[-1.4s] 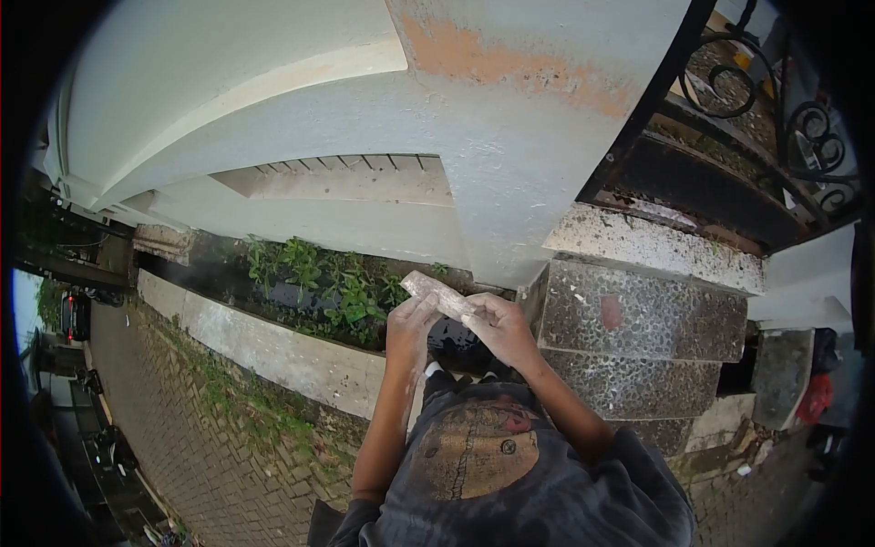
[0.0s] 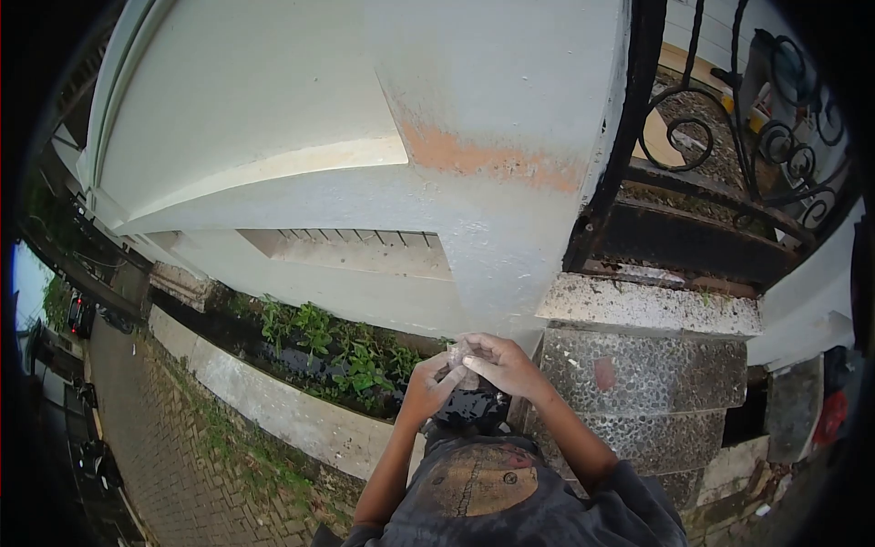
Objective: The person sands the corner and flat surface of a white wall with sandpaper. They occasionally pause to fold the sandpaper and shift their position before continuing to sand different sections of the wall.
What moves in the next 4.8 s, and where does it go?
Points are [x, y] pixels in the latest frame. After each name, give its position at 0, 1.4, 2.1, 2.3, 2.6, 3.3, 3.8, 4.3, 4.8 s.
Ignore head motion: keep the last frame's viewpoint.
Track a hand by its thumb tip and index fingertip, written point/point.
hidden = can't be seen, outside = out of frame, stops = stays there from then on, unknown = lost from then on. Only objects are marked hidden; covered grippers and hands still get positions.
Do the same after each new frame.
folded piece of sandpaper: [459, 357] [435, 116] [403, 142] [440, 131] [440, 140] [436, 143] [426, 132] [420, 67] [471, 166]
left hand: [462, 368]/[465, 356] [440, 133]/[448, 125] [422, 150]/[416, 151] [445, 153]/[446, 148] [445, 158]/[444, 151] [451, 156]/[441, 145] [455, 148]/[430, 121] [450, 116]/[431, 82] [478, 185]/[479, 154]
right hand: [467, 367]/[460, 336] outside outside outside outside outside outside outside outside

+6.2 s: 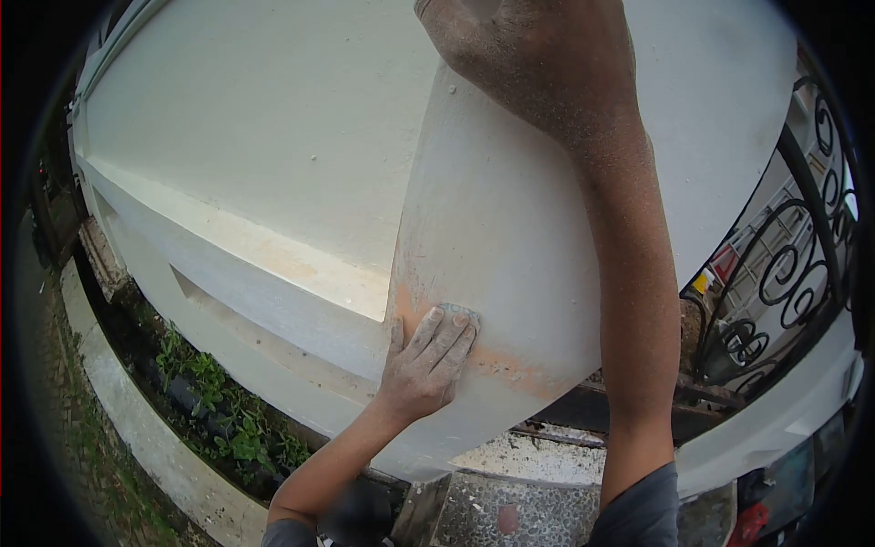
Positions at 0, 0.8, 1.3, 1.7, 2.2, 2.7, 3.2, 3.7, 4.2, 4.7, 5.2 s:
folded piece of sandpaper: [457, 325] [475, 318] [499, 257] [466, 309] [482, 316] [473, 290] [486, 293] [472, 294] [474, 308] [478, 275] [454, 318]
left hand: [461, 351]/[471, 318] [462, 353]/[480, 324] [475, 330]/[490, 290] [459, 351]/[473, 319] [471, 361]/[486, 327] [469, 343]/[484, 304] [475, 339]/[495, 309] [472, 344]/[484, 310] [464, 350]/[484, 322] [470, 334]/[482, 294] [446, 355]/[459, 322]
right hand: outside [535, 351]/[533, 328] [541, 352]/[532, 337] [538, 353]/[528, 338] [533, 353]/[525, 339] [534, 354]/[524, 341] [537, 354]/[527, 344] [536, 356]/[525, 347] stops

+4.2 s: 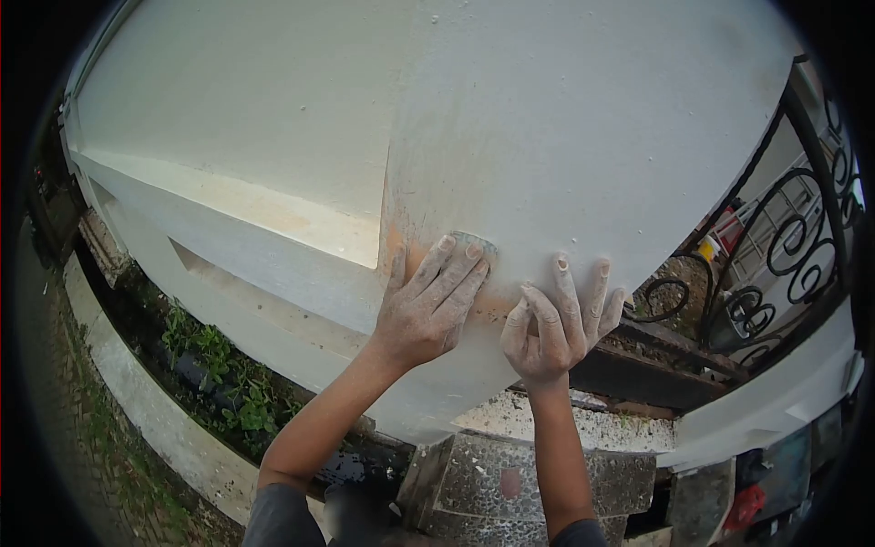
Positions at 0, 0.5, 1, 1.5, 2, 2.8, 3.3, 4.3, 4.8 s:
folded piece of sandpaper: [470, 252] [472, 216] [449, 263] [460, 233] [446, 242] [453, 165] [432, 275] [467, 215] [456, 261]
left hand: [460, 298]/[480, 267] [466, 279]/[477, 235] [442, 302]/[454, 266] [457, 289]/[471, 252] [438, 284]/[450, 246] [450, 229]/[469, 188] [430, 300]/[445, 263] [455, 269]/[478, 226] [446, 290]/[468, 260]

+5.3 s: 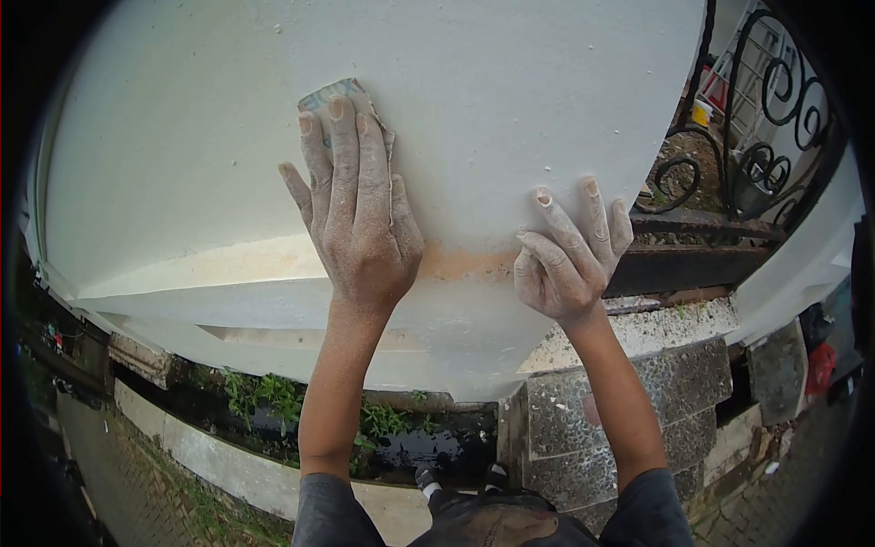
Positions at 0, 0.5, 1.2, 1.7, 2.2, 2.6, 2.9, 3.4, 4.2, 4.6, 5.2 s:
folded piece of sandpaper: [344, 120] [417, 259] [403, 249] [337, 150] [399, 243] [415, 236] [422, 249] [421, 198] [408, 108] [405, 121] [444, 207]
left hand: [389, 200]/[380, 143] [423, 272]/[425, 233] [412, 276]/[410, 237] [371, 221]/[355, 167] [408, 276]/[404, 235] [419, 269]/[419, 228] [429, 280]/[432, 241] [432, 246]/[429, 198] [429, 188]/[423, 119] [433, 205]/[433, 153] [449, 250]/[456, 212]

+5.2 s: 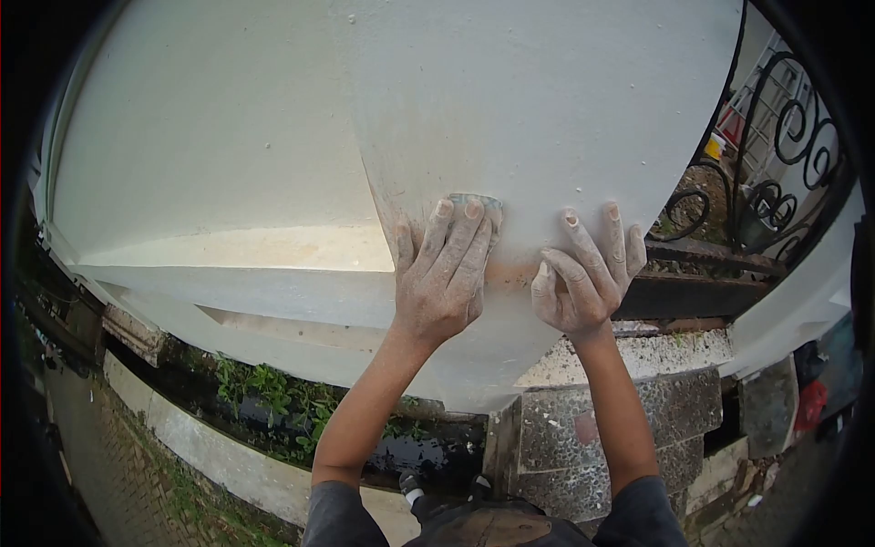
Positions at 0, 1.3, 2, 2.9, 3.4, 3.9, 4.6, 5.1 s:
folded piece of sandpaper: [474, 215] [454, 179] [419, 152] [444, 245] [413, 137] [464, 245] [467, 203] [472, 257]
left hand: [474, 257]/[487, 221] [462, 238]/[468, 193] [430, 211]/[430, 159] [446, 279]/[452, 245] [423, 214]/[422, 162] [467, 282]/[473, 247] [473, 251]/[479, 207] [470, 279]/[480, 245]

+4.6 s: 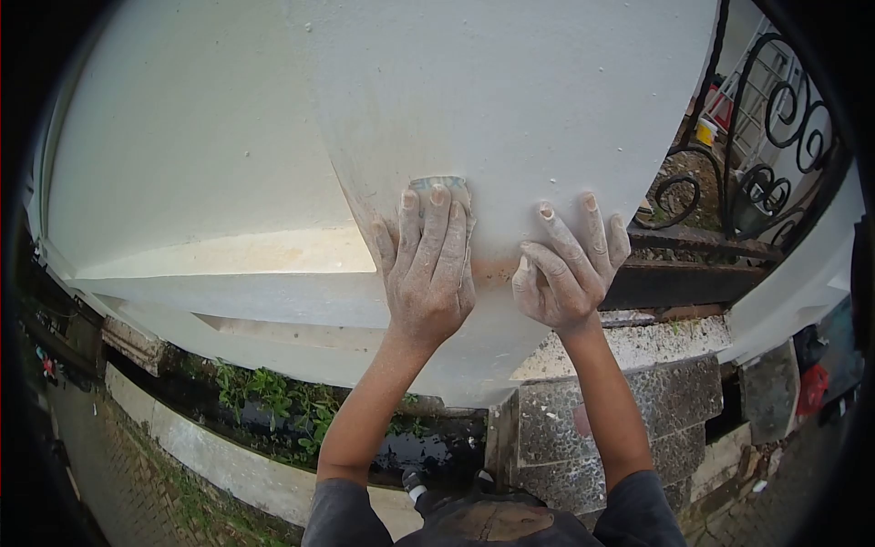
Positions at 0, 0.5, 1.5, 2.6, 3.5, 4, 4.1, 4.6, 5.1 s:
folded piece of sandpaper: [442, 200] [452, 254] [430, 382] [364, 495] [377, 538] [398, 541] [399, 544] [439, 523] hidden
left hand: [451, 248]/[453, 204] [451, 276]/[458, 241] [427, 402]/[435, 374] [341, 497]/[347, 489] [371, 534]/[378, 531] [388, 541]/[393, 537] [391, 545]/[396, 540] [345, 533]/[349, 527] [331, 532]/[336, 529]
right hand: [535, 256]/[527, 253] [534, 258]/[526, 256] [506, 376]/[504, 366] [370, 516]/[397, 495] outside/[380, 534] outside/[435, 535] outside/[410, 534] [432, 537]/[436, 521] outside/[388, 546]

